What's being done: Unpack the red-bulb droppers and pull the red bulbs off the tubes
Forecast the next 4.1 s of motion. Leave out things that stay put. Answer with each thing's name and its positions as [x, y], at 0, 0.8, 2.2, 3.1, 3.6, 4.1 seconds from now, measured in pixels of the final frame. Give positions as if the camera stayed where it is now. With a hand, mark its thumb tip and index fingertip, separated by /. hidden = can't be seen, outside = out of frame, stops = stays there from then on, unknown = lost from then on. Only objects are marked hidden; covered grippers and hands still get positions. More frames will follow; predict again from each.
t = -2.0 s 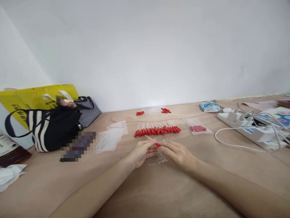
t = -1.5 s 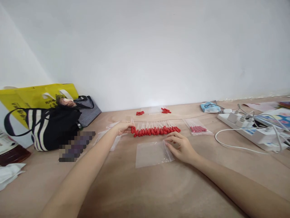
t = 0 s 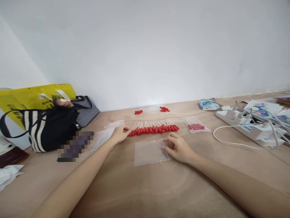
clear zip bag: [151, 153] [153, 154] [105, 140] stops
clear zip bag: [196, 124] [196, 124] [153, 154] [147, 161] [146, 162] [146, 164]
small bunch of red-bulb droppers: [196, 127] hidden [160, 147] [153, 156] stops
left hand: [132, 131]/[130, 132] [149, 150]/[146, 142] [140, 143]/[142, 137] [158, 147]/[159, 150] [156, 144]/[157, 150] [157, 147]/[158, 152]
right hand: [165, 147]/[163, 142] [181, 130]/[179, 129] [160, 136]/[163, 139] [159, 151]/[162, 141] [163, 151]/[157, 152] [162, 149]/[164, 152]

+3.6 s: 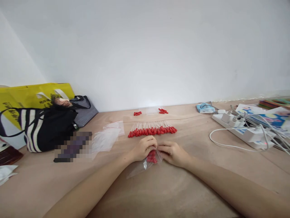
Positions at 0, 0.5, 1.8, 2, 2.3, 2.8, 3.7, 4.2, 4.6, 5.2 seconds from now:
clear zip bag: [145, 162] [145, 164] [144, 166] [145, 162] [151, 158] [152, 152] stops
red-bulb dropper: hidden hidden hidden hidden hidden hidden [160, 149] [172, 137] [189, 123] [177, 128]
small bunch of red-bulb droppers: [151, 157] [151, 158] [150, 159] [151, 155] [151, 155] [154, 151] stops
left hand: [155, 146]/[155, 151] [156, 148]/[156, 153] [154, 150]/[153, 153] [152, 145]/[156, 147] [147, 161]/[149, 147] [150, 154]/[153, 143] [150, 154]/[153, 145] [147, 156]/[152, 146] stops
right hand: [161, 152]/[155, 153] [161, 150]/[162, 153] [160, 153]/[162, 156] [161, 152]/[164, 154] [162, 153]/[159, 154] [159, 160]/[160, 148] [161, 155]/[157, 149] [177, 135]/[179, 134] [183, 123]/[186, 123] [175, 129]/[176, 127]

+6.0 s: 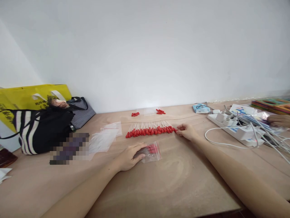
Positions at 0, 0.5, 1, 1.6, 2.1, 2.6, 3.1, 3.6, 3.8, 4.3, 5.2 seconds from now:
small bunch of red-bulb droppers: [151, 150] [151, 150] [153, 149] [154, 151] [161, 150] [167, 147] [171, 137] [181, 123] [180, 124] [179, 130] [176, 128]
left hand: [144, 155]/[147, 146] [141, 152]/[145, 147] [147, 158]/[152, 148] [146, 158]/[150, 147] [146, 159]/[149, 148] [146, 159]/[150, 149] stops
right hand: [175, 132]/[177, 129] [163, 145]/[163, 145] [155, 154]/[154, 146] [157, 159]/[157, 152] [164, 158]/[163, 149] [169, 155]/[167, 149] [174, 138]/[172, 136] [179, 124]/[180, 124] [177, 125]/[178, 125] [177, 126]/[178, 127] [176, 131]/[177, 126]

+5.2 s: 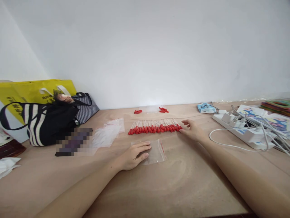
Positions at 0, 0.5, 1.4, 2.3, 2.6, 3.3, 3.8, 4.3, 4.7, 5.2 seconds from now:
clear zip bag: [154, 152] [153, 152] [110, 131] [110, 136] stops
red dropper bulb: hidden hidden hidden hidden [130, 132] [131, 129] [130, 131] [147, 141] stops
clear dropper tube: hidden hidden hidden hidden [132, 124] [134, 123] [134, 124] [155, 141] [154, 140] [154, 142]
left hand: [148, 156]/[153, 149] [149, 156]/[152, 148] [107, 130]/[103, 132] [145, 155]/[148, 145] [144, 154]/[148, 145] [136, 128]/[133, 130] [134, 130]/[134, 132] [144, 142]/[143, 143] [148, 144]/[150, 140] [147, 142]/[148, 146]
right hand: [179, 130]/[180, 125] [162, 156]/[161, 154] [160, 157]/[155, 154] [161, 154]/[156, 144] [158, 148]/[154, 141] [160, 148]/[155, 142] [162, 143]/[158, 136] [156, 145]/[154, 139] [153, 143]/[152, 142] [153, 144]/[153, 144]

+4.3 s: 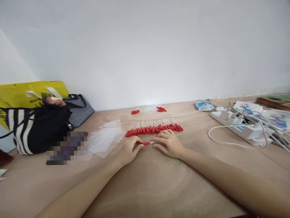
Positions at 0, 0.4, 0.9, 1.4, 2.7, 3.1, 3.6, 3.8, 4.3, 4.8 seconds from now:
red dropper bulb: [145, 144] [146, 143] [146, 145] [143, 142] [132, 142] stops
clear dropper tube: [154, 142] [153, 142] [152, 144] [152, 142] [160, 140] [162, 144] stops
red dropper bulb: hidden hidden hidden hidden hidden [163, 127] [165, 125] [156, 134] [140, 144] [144, 147]
clear dropper tube: hidden hidden hidden hidden hidden [161, 122] [159, 122] [149, 129] [152, 139] [152, 146]
left hand: [143, 144]/[142, 145] [147, 146]/[149, 141] [145, 144]/[147, 148] [141, 143]/[144, 144] [138, 144]/[133, 140] [137, 144]/[133, 139] [137, 141]/[136, 140] [147, 138]/[150, 140] [146, 143]/[146, 144] [148, 149]/[149, 145]
right hand: [155, 146]/[153, 140] [152, 144]/[151, 143] [153, 145]/[152, 146] [157, 143]/[157, 145] [161, 141]/[160, 139] [162, 126]/[163, 126] [161, 124]/[164, 130] [157, 132]/[159, 138] [158, 141]/[158, 134] [153, 149]/[150, 147]

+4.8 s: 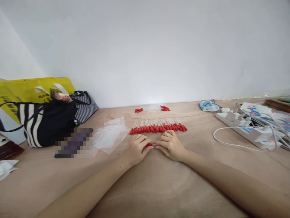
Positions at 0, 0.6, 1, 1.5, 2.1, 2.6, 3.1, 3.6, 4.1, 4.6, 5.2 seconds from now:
red dropper bulb: [149, 145] [149, 149] [146, 146] [129, 138] [133, 139] [132, 139] [132, 140] [132, 140] [132, 140] hidden hidden
clear dropper tube: [155, 144] [156, 148] [158, 145] [160, 138] [158, 139] [158, 142] [153, 142] [158, 143] [164, 143] [162, 141] [161, 138]
red-bulb dropper: hidden hidden hidden hidden hidden hidden [167, 128] [170, 125] [170, 127] [157, 142] [158, 148]
left hand: [152, 147]/[153, 143] [149, 150]/[150, 152] [146, 147]/[146, 150] [133, 138]/[131, 134] [133, 136]/[132, 138] [144, 147]/[145, 147] [151, 151]/[151, 147] [156, 152]/[157, 148] [158, 158]/[162, 149] [151, 144]/[152, 144] [152, 147]/[150, 149]
right hand: [157, 147]/[154, 144] [158, 150]/[156, 150] [161, 147]/[159, 148] [165, 140]/[160, 139] [155, 147]/[156, 143] [162, 135]/[162, 133] [165, 130]/[164, 129] [174, 127]/[171, 126] [174, 128]/[171, 127] [161, 144]/[159, 141] [160, 150]/[162, 150]

